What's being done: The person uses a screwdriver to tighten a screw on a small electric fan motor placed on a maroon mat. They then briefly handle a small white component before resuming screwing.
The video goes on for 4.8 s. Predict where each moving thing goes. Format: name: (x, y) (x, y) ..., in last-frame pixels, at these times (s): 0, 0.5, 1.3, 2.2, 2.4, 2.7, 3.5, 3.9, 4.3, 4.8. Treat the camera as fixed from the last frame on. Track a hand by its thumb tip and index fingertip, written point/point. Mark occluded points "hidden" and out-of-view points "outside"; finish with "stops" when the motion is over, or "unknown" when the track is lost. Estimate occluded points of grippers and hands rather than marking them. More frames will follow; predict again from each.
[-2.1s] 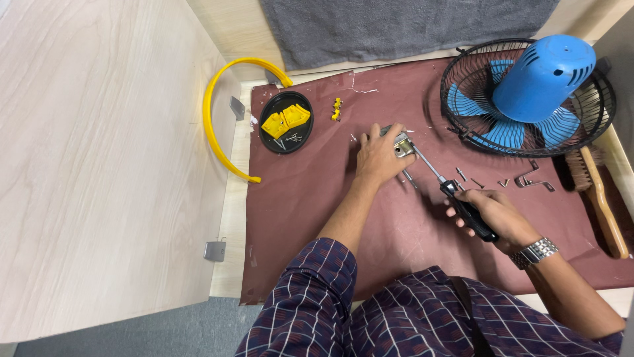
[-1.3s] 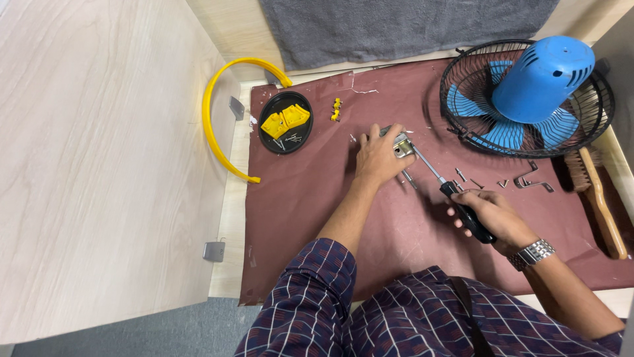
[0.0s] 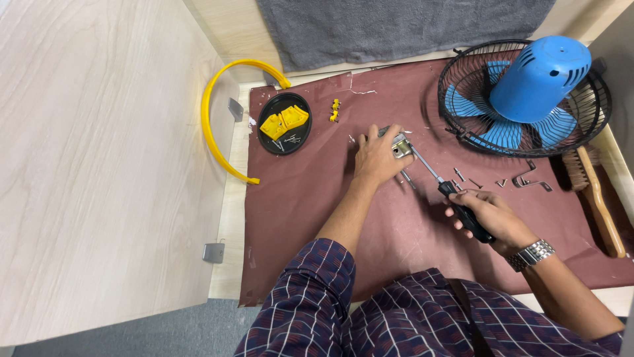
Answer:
black-handled screwdriver: (453, 193) (453, 194) (455, 193) (457, 194) (457, 194) (457, 193) (459, 193) (465, 189) stops
right hand: (456, 197)/(449, 205) (464, 194)/(445, 209) (461, 194)/(451, 202) (460, 195)/(452, 203) (466, 192)/(449, 207) (462, 194)/(454, 205) (460, 195)/(452, 203) (474, 187)/(460, 200) (472, 187)/(467, 197) (469, 187)/(467, 199)

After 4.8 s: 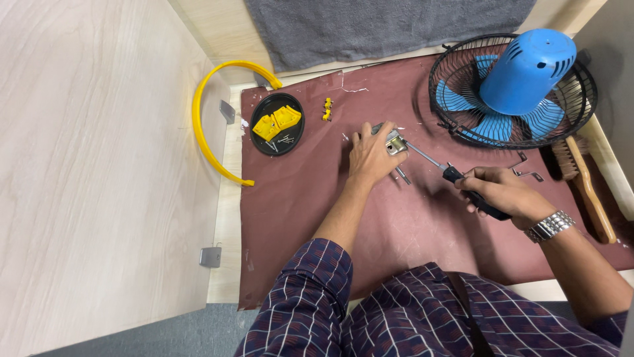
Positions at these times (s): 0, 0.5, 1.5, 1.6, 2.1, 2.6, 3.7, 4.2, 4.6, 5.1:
right hand: (459, 181)/(458, 193) (466, 180)/(462, 192) (467, 168)/(466, 188) (468, 174)/(465, 188) (465, 180)/(465, 189) (463, 181)/(462, 194) (465, 178)/(460, 192) (462, 183)/(457, 194) (463, 182)/(458, 196) (456, 189)/(455, 200)

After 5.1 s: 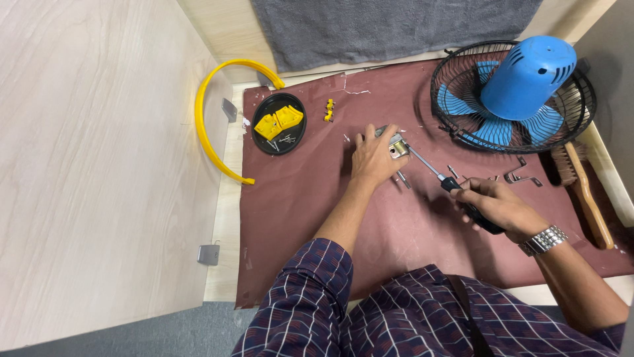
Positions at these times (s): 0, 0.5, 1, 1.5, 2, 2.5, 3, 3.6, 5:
black-handled screwdriver: (457, 190) (457, 190) (454, 193) (453, 196) (453, 197) (452, 197) (452, 200) (455, 198) (447, 202)

